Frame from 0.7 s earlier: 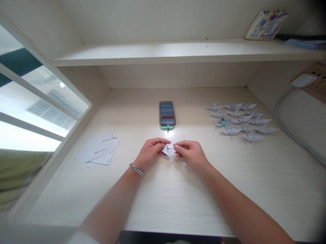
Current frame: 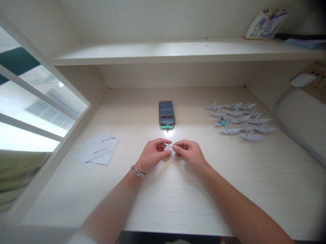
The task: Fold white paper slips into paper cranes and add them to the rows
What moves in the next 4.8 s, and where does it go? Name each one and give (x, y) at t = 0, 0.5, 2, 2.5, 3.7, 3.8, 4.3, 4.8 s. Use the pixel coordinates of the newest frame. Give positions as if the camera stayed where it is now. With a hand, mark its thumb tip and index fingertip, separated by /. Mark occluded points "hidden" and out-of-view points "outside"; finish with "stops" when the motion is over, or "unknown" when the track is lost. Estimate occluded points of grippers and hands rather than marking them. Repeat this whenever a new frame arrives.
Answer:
left hand: (172, 152)/(173, 144) (172, 152)/(173, 144) (171, 150)/(169, 144) (169, 145)/(169, 143) (167, 144)/(163, 137) (166, 144)/(164, 137) (170, 148)/(170, 143) (170, 148)/(171, 149)

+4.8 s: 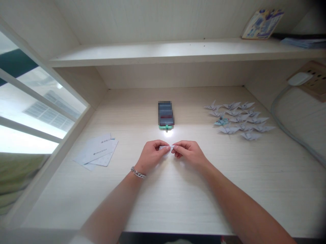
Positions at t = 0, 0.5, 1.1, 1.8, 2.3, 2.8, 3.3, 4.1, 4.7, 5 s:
folded white paper slip: (170, 148) (169, 150) (171, 151) (170, 149) (170, 152) (164, 146) (170, 156) (172, 154) stops
left hand: (170, 148)/(170, 149) (171, 149)/(171, 149) (170, 148)/(170, 149) (168, 146)/(168, 148) (170, 150)/(171, 152) (164, 143)/(164, 145) (170, 151)/(172, 155) (165, 150)/(168, 153) (167, 147)/(168, 149) (171, 149)/(171, 152)
right hand: (174, 147)/(171, 150) (174, 148)/(173, 152) (174, 147)/(173, 151) (175, 147)/(174, 151) (176, 151)/(173, 153) (179, 147)/(178, 149) (174, 150)/(173, 153) (179, 148)/(179, 151) (180, 144)/(179, 148) (176, 149)/(174, 152)

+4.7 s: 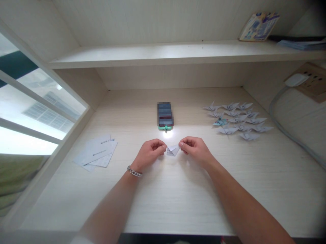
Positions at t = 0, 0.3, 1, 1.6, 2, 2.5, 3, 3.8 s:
folded white paper slip: (173, 151) (172, 153) (171, 151) (173, 148) (172, 148) (172, 146) (171, 145) (172, 147)
left hand: (167, 148)/(168, 149) (171, 150)/(171, 153) (171, 149)/(171, 151) (171, 152)/(176, 144) (171, 148)/(176, 145) (169, 148)/(173, 146) (170, 146)/(172, 147) (169, 144)/(171, 149)
right hand: (180, 145)/(179, 148) (176, 150)/(174, 152) (176, 144)/(175, 148) (178, 141)/(176, 145) (177, 142)/(174, 143) (169, 154)/(172, 138) (175, 145)/(171, 139) (176, 142)/(173, 146)

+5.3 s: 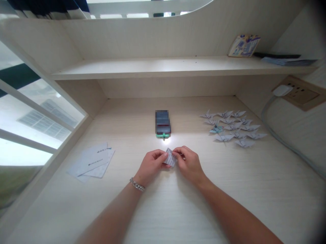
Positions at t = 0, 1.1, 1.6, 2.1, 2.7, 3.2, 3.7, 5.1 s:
folded white paper slip: (170, 158) (169, 161) (170, 162) (170, 161) (170, 162) (168, 157) (170, 151) (166, 155)
left hand: (169, 155)/(170, 158) (167, 156)/(169, 154) (168, 155)/(169, 155) (166, 154)/(167, 155) (166, 155)/(167, 157) (165, 154)/(166, 155) (166, 154)/(166, 153) (165, 156)/(167, 147)
right hand: (176, 153)/(173, 154) (174, 156)/(171, 157) (175, 156)/(171, 157) (174, 155)/(170, 155) (176, 155)/(172, 155) (169, 159)/(169, 158) (176, 153)/(174, 152) (173, 158)/(170, 154)

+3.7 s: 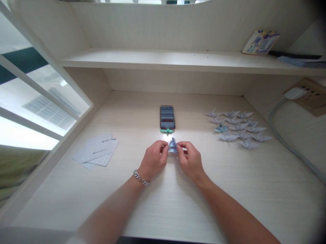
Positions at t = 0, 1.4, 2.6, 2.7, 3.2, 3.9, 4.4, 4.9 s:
folded white paper slip: (173, 146) (169, 149) (171, 158) (171, 159) (171, 155) (167, 153) stops
left hand: (169, 148)/(169, 147) (168, 150)/(170, 142) (168, 147)/(169, 143) (168, 147)/(168, 143) (164, 143)/(165, 140) (168, 151)/(172, 145) (170, 150)/(171, 146) (173, 151)/(174, 145)
right hand: (179, 148)/(177, 147) (176, 152)/(173, 148) (176, 152)/(176, 155) (176, 152)/(177, 156) (177, 150)/(178, 154) (172, 155)/(173, 151) (173, 153)/(170, 147) (172, 155)/(170, 147)

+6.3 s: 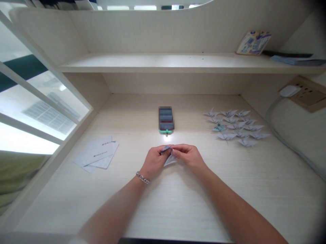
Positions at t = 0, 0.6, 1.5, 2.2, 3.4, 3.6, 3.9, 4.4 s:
left hand: (173, 150)/(177, 147) (172, 150)/(176, 148) (170, 147)/(174, 148) (170, 152)/(175, 147) (174, 152)/(174, 146) (174, 152)/(174, 146) (175, 152)/(176, 151) (175, 155)/(174, 159)

